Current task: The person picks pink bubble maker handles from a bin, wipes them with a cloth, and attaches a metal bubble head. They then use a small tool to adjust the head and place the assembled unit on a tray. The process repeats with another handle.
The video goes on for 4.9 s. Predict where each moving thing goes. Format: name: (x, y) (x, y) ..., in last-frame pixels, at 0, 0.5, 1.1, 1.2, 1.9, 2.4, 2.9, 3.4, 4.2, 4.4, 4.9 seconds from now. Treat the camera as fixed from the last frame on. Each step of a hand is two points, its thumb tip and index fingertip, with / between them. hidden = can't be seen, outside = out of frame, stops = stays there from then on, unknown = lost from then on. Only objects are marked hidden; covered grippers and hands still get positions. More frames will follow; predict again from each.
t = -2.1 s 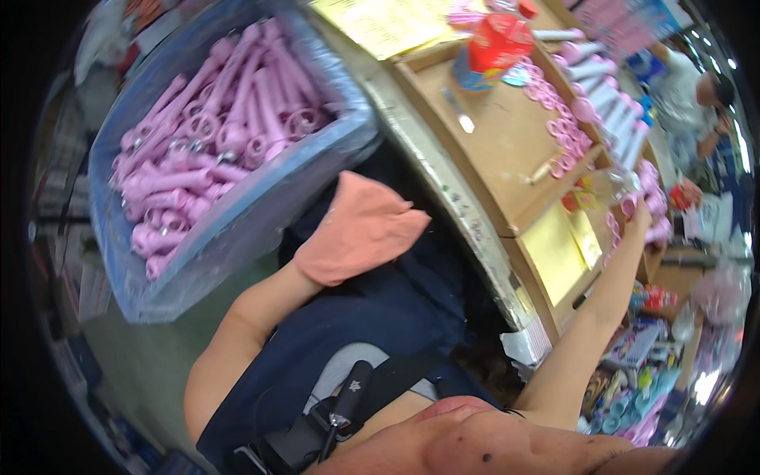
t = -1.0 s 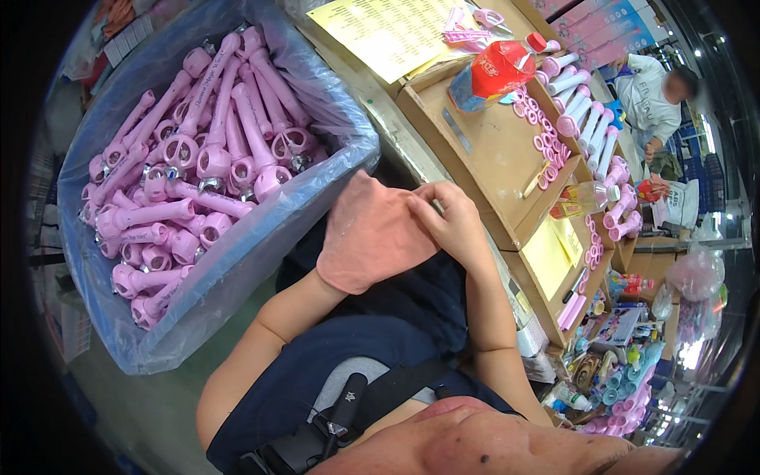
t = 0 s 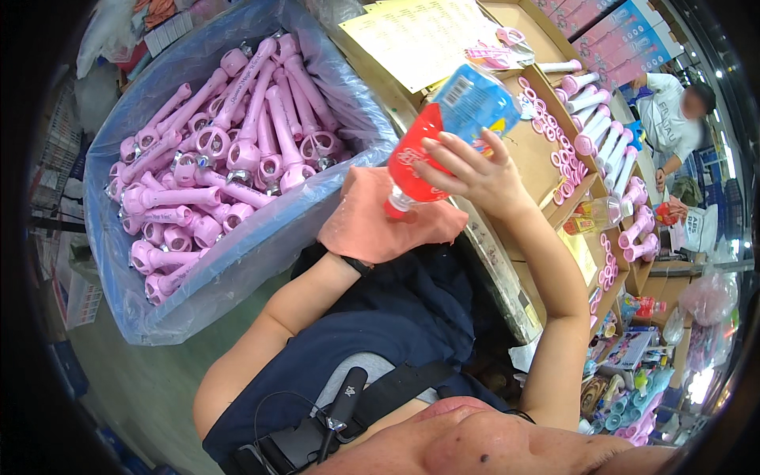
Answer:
salmon wiping cloth: (378, 221) (374, 214) (201, 179) (164, 204) (156, 219) (194, 206) (285, 188) (338, 208) (385, 227) (419, 267) (425, 256)
red-labelled plastic bottle: (449, 137) (473, 158) (507, 89) (495, 82) (502, 84) stops
pink crowned bubble wand: (240, 90) (240, 90) (240, 90) (240, 90) (240, 107) (222, 181) (324, 186) (339, 174) (444, 172) (488, 206) (515, 202)
left hand: (437, 217)/(419, 203) (451, 207)/(440, 199) (212, 162)/(202, 137) (158, 173)/(172, 153) (164, 188)/(168, 189) (213, 174)/(189, 164) (292, 180)/(311, 130) (383, 186)/(383, 174) (418, 250)/(408, 246) (442, 282)/(424, 273) (454, 259)/(451, 242)
right hand: (453, 160)/(417, 163) (472, 184)/(447, 173) (492, 81)/(541, 81) (469, 67)/(524, 61) (249, 101)/(244, 96) (255, 208)/(249, 168) (383, 296)/(365, 280) (382, 265)/(395, 242) (498, 216)/(497, 200) (523, 168)/(511, 150) (532, 169)/(540, 163)

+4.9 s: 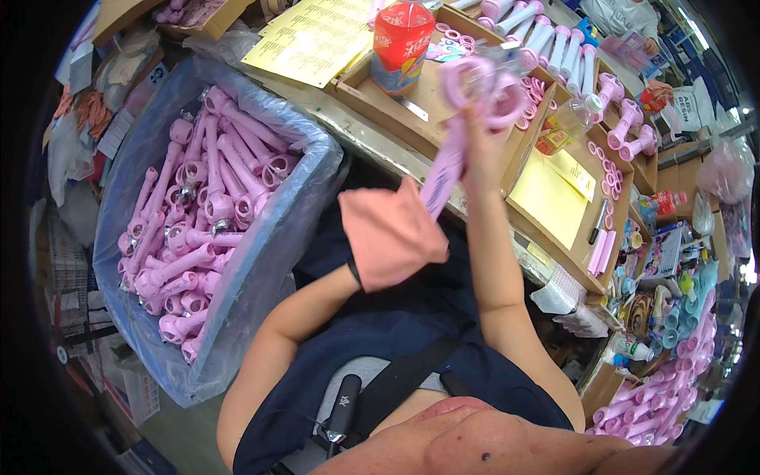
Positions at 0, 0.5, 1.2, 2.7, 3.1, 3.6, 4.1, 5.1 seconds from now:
salmon wiping cloth: (389, 234) (384, 262) (382, 233) (351, 219) (338, 221) (330, 206) (325, 197) (329, 196)
pink crowned bubble wand: (457, 145) (451, 157) (447, 164) (382, 205) (377, 209) (370, 206) (375, 217) (382, 216)
left hand: (419, 226)/(410, 211) (406, 251)/(408, 238) (438, 263)/(435, 238) (352, 171)/(381, 156) (352, 167)/(358, 152) (340, 152)/(365, 146) (332, 152)/(374, 152) (342, 148)/(375, 145)
right hand: (461, 105)/(473, 95) (508, 112)/(455, 109) (485, 120)/(447, 119) (402, 244)/(392, 227) (391, 236)/(400, 218) (391, 246)/(407, 218) (392, 253)/(402, 224) (393, 262)/(393, 252)

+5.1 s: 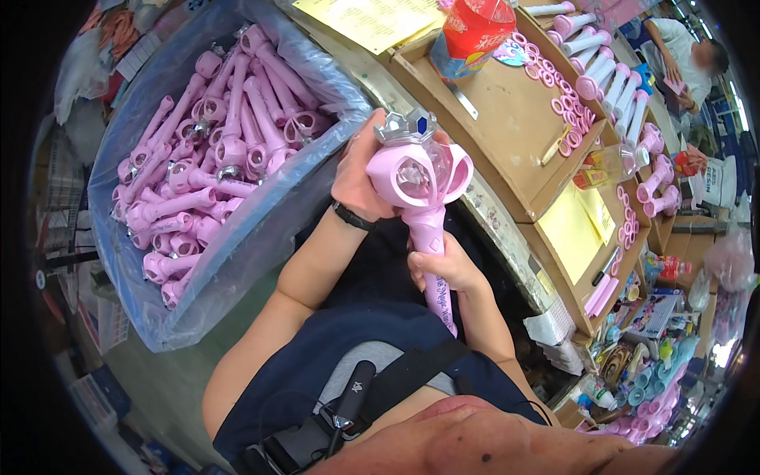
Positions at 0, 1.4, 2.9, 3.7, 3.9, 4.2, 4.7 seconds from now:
salmon wiping cloth: (359, 172) (365, 200) (362, 168) (364, 174) (374, 187) (354, 153) (387, 189)
pink crowned bubble wand: (425, 220) (422, 200) (401, 177) (404, 183) (413, 194) (399, 154) (448, 174)
left hand: (385, 125)/(421, 131) (389, 159)/(436, 164) (388, 117)/(420, 123) (374, 129)/(381, 135) (402, 134)/(416, 139) (403, 121)/(403, 98) (393, 151)/(435, 160)
right hand: (407, 257)/(408, 244) (455, 219)/(411, 260) (441, 138)/(462, 97) (490, 152)/(453, 114) (504, 159)/(458, 119) (468, 159)/(454, 142) (448, 188)/(427, 196)

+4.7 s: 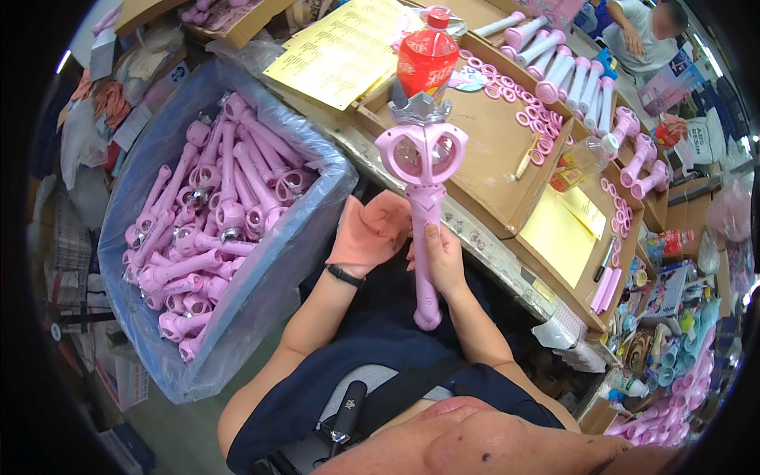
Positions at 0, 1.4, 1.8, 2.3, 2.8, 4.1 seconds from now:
salmon wiping cloth: (370, 232) (348, 227) (358, 241) (343, 232) (337, 233) (332, 254)
pink crowned bubble wand: (425, 208) (392, 230) (398, 251) (379, 243) (378, 242) (351, 218)
left hand: (370, 196)/(409, 197) (342, 169)/(401, 179) (349, 193)/(381, 180) (348, 198)/(360, 179) (321, 180)/(363, 178) (302, 243)/(317, 170)
right hand: (426, 220)/(410, 232) (414, 276)/(415, 272) (582, 192)/(590, 190) (577, 203)/(584, 197) (583, 206)/(586, 197) (461, 221)/(462, 221)

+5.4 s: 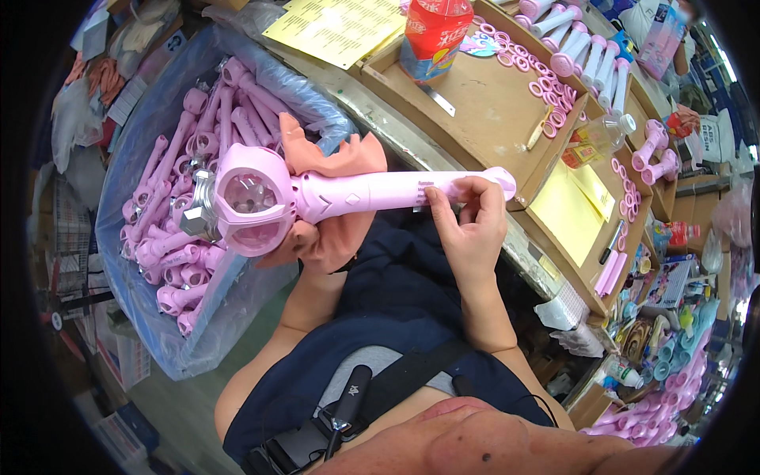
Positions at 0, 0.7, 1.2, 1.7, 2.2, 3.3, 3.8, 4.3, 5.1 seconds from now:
salmon wiping cloth: (332, 232) (319, 233) (339, 176) (222, 202) (163, 235) (243, 200) (303, 189) (329, 206) (364, 239)
pink crowned bubble wand: (350, 194) (343, 190) (645, 141) (641, 115) (633, 115) stops
pink crowned bubble wand: hidden hidden hidden hidden hidden (296, 156) (344, 181) (339, 169) (358, 155)
left hand: (262, 214)/(316, 145) (299, 198)/(313, 122) (282, 148)/(357, 124) (186, 197)/(208, 173) (128, 235)/(159, 197) (213, 179)/(238, 155) (349, 168)/(346, 144) (373, 200)/(373, 177) (400, 214)/(392, 187)
right hand: (443, 190)/(472, 177) (400, 230)/(421, 195) (578, 228)/(574, 206) (631, 129)/(629, 136) (516, 87)/(520, 76) (299, 154)/(303, 172) (369, 243)/(364, 234) (378, 281)/(375, 268) (389, 272)/(399, 236)

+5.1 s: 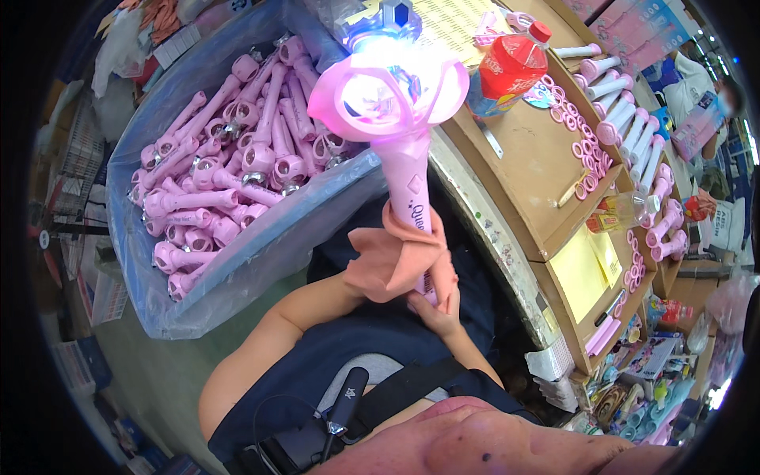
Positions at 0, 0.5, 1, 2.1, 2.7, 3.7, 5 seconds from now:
salmon wiping cloth: (395, 255) (397, 262) (411, 270) (419, 285) (405, 274) (413, 268) (389, 225)
pink crowned bubble wand: (406, 172) (464, 198) (488, 211) (509, 222) (506, 218) (508, 209) (440, 228)
left hand: (437, 241)/(433, 213) (434, 267)/(450, 240) (454, 274)/(462, 261) (459, 267)/(453, 298) (445, 266)/(435, 283) (462, 291)/(456, 279) (422, 192)/(406, 163)
right hand: (404, 291)/(422, 259) (467, 213)/(472, 160) (537, 167)/(512, 148) (561, 155)/(538, 147) (562, 187)/(523, 175) (559, 193)/(508, 164) (424, 267)/(459, 230)

